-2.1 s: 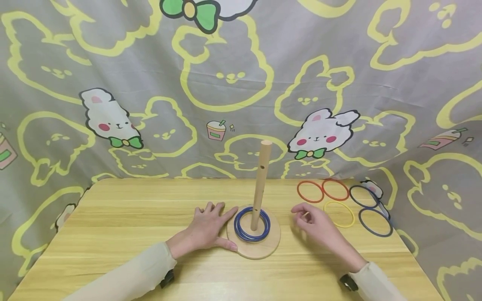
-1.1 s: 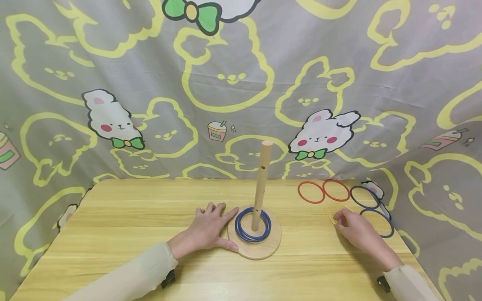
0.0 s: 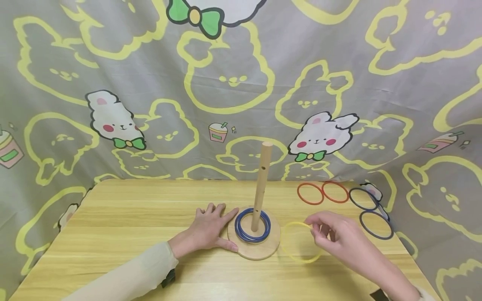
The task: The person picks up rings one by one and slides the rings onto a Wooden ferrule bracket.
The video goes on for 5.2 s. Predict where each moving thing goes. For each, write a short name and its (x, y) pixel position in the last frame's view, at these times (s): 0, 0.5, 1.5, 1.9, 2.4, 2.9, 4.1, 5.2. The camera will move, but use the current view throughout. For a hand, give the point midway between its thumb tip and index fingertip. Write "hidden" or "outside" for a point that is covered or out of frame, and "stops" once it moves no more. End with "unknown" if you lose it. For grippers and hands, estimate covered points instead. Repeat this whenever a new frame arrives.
yellow plastic ring: (300, 242) (285, 236) (266, 160) (259, 181) (254, 204) (252, 221) (253, 225) (253, 225)
red plastic ring: (310, 193) (310, 193) (310, 193) (310, 193) (310, 193) (310, 193) (310, 193) (303, 215)
right hand: (312, 230) (299, 216) (285, 155) (275, 176) (268, 198) (265, 213) (302, 200) (303, 221)

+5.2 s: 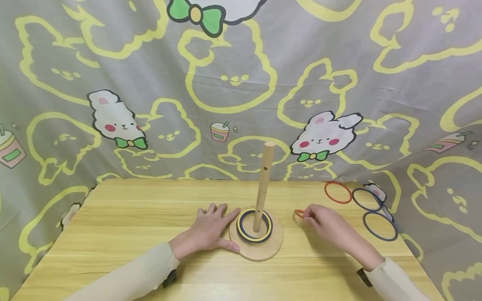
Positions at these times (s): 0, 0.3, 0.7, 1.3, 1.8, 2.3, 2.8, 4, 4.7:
red plastic ring: (305, 217) (306, 248) (282, 256) (265, 202) (271, 159) (264, 180) (261, 209) (257, 224) (257, 224)
right hand: (306, 222) (300, 234) (285, 237) (287, 185) (292, 154) (283, 178) (277, 205) (289, 219) (365, 221)

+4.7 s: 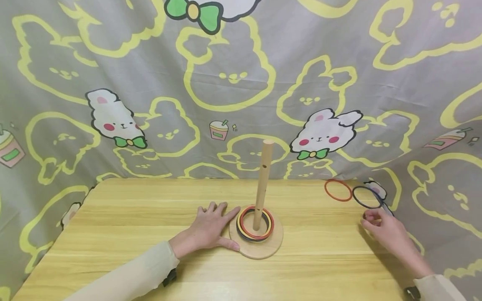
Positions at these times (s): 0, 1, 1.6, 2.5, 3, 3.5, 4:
blue plastic ring: (378, 222) (350, 231) (319, 247) (272, 186) (266, 159) (262, 182) (254, 209)
right hand: (365, 219) (349, 233) (325, 232) (294, 171) (284, 149) (277, 174) (266, 200)

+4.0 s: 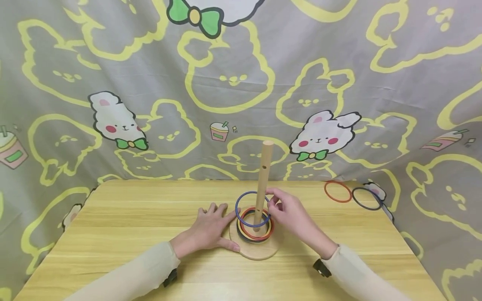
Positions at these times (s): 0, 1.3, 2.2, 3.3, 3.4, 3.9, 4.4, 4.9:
blue plastic ring: (254, 209) (255, 223) stops
red plastic ring: (338, 191) (338, 191) (337, 191) (314, 221) (314, 231) (291, 232) (280, 182) (271, 158)
right hand: (266, 201) (271, 214) (335, 196) (314, 222) (312, 224) (299, 215) (299, 170) (291, 150)

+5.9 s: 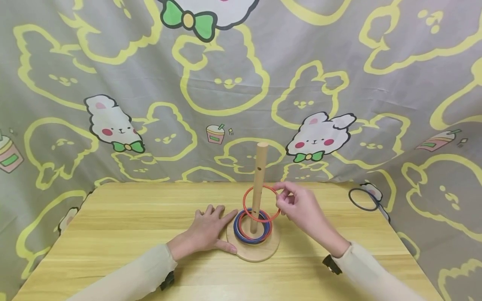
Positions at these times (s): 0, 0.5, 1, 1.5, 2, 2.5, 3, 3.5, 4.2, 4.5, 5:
red plastic ring: (262, 203) (259, 219) (259, 223) stops
blue plastic ring: (364, 199) (364, 199) (364, 199) (364, 199) (364, 199) (362, 199) (352, 212) (320, 230) (276, 245) (258, 215) (254, 160)
right hand: (277, 197) (273, 213) (272, 217) (283, 214) (323, 204) (362, 206) (350, 219) (328, 226) (292, 223) (281, 191) (279, 152)

